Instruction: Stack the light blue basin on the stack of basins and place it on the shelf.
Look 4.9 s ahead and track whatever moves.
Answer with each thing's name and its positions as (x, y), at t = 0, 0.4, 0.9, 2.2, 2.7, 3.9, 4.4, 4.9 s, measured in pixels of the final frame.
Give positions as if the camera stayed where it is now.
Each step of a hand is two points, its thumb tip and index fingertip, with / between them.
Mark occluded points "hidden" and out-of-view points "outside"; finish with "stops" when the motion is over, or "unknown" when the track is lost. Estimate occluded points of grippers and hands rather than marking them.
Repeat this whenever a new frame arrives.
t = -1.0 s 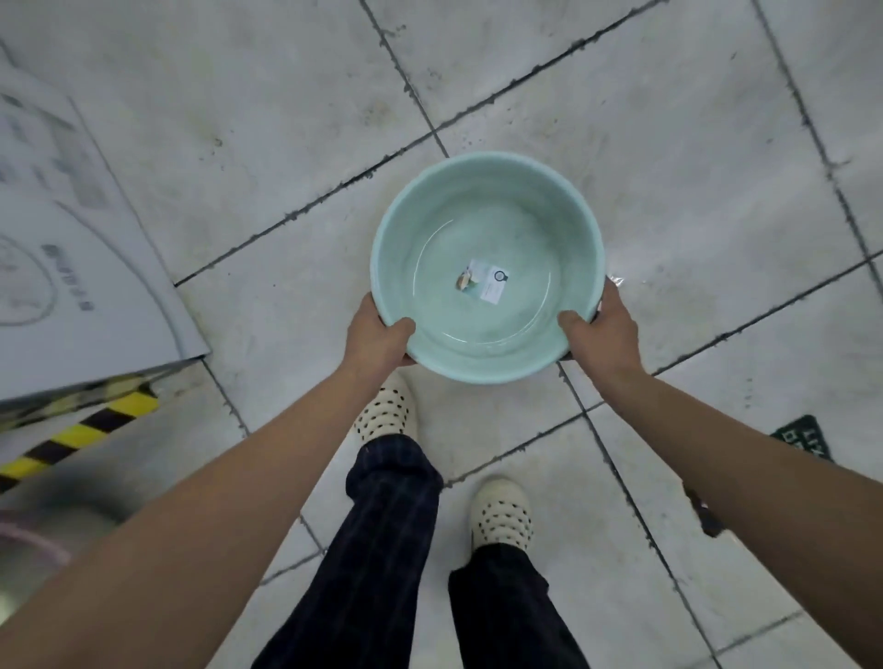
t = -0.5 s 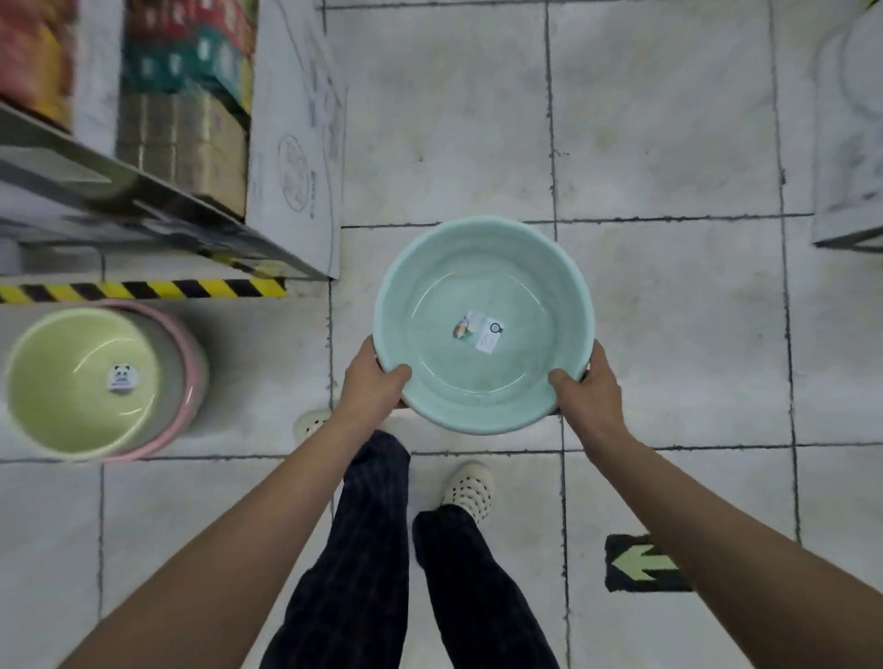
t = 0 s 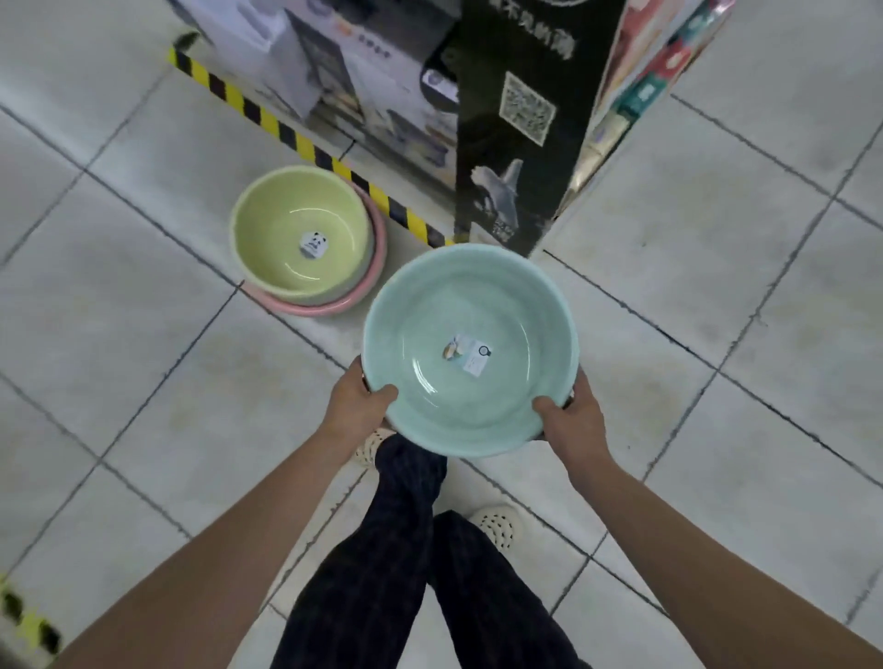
light blue basin: (470, 350) (345, 312) (242, 236) (292, 228) (297, 227) (302, 229) (295, 222) (123, 164)
stack of yellow-green and pink basins: (308, 240) (308, 240) (308, 240) (308, 240) (308, 240) (317, 241) (314, 234) (181, 200)
left hand: (393, 389)/(387, 360) (281, 372)/(274, 346) (182, 301)/(182, 282) (254, 263)/(238, 265) (268, 262)/(231, 249) (254, 252)/(246, 253) (245, 248)/(230, 244) (19, 201)/(13, 203)
right hand: (541, 402)/(561, 356) (415, 339)/(427, 291) (310, 243)/(328, 204) (338, 228)/(351, 214) (347, 229)/(353, 187) (345, 210)/(355, 195) (347, 206)/(346, 185) (201, 128)/(204, 107)

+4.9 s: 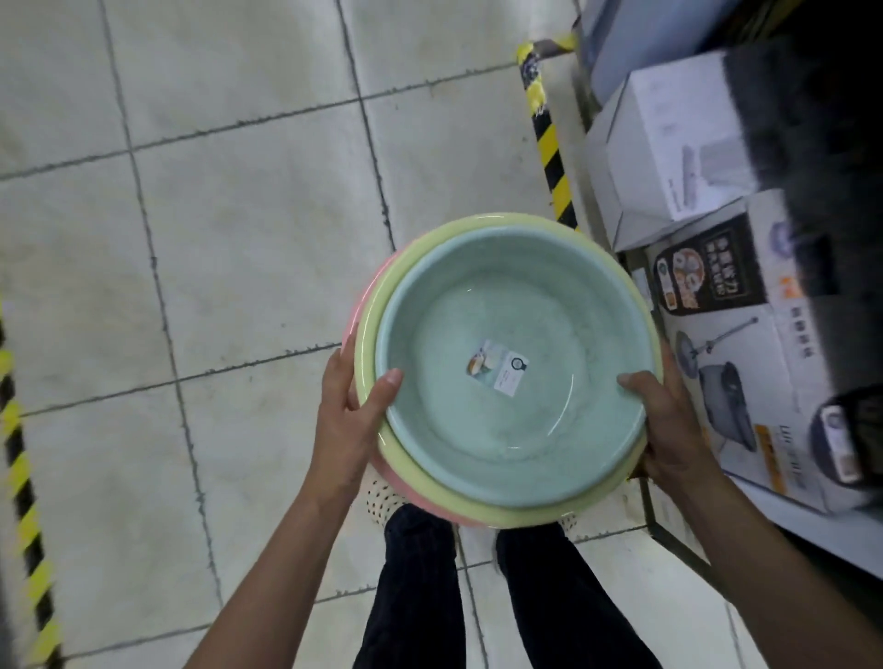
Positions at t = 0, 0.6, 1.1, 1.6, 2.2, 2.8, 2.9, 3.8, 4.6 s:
light blue basin: (513, 367) hidden hidden hidden hidden hidden hidden outside outside
stack of yellow-green and pink basins: (502, 372) hidden hidden hidden hidden hidden hidden outside outside

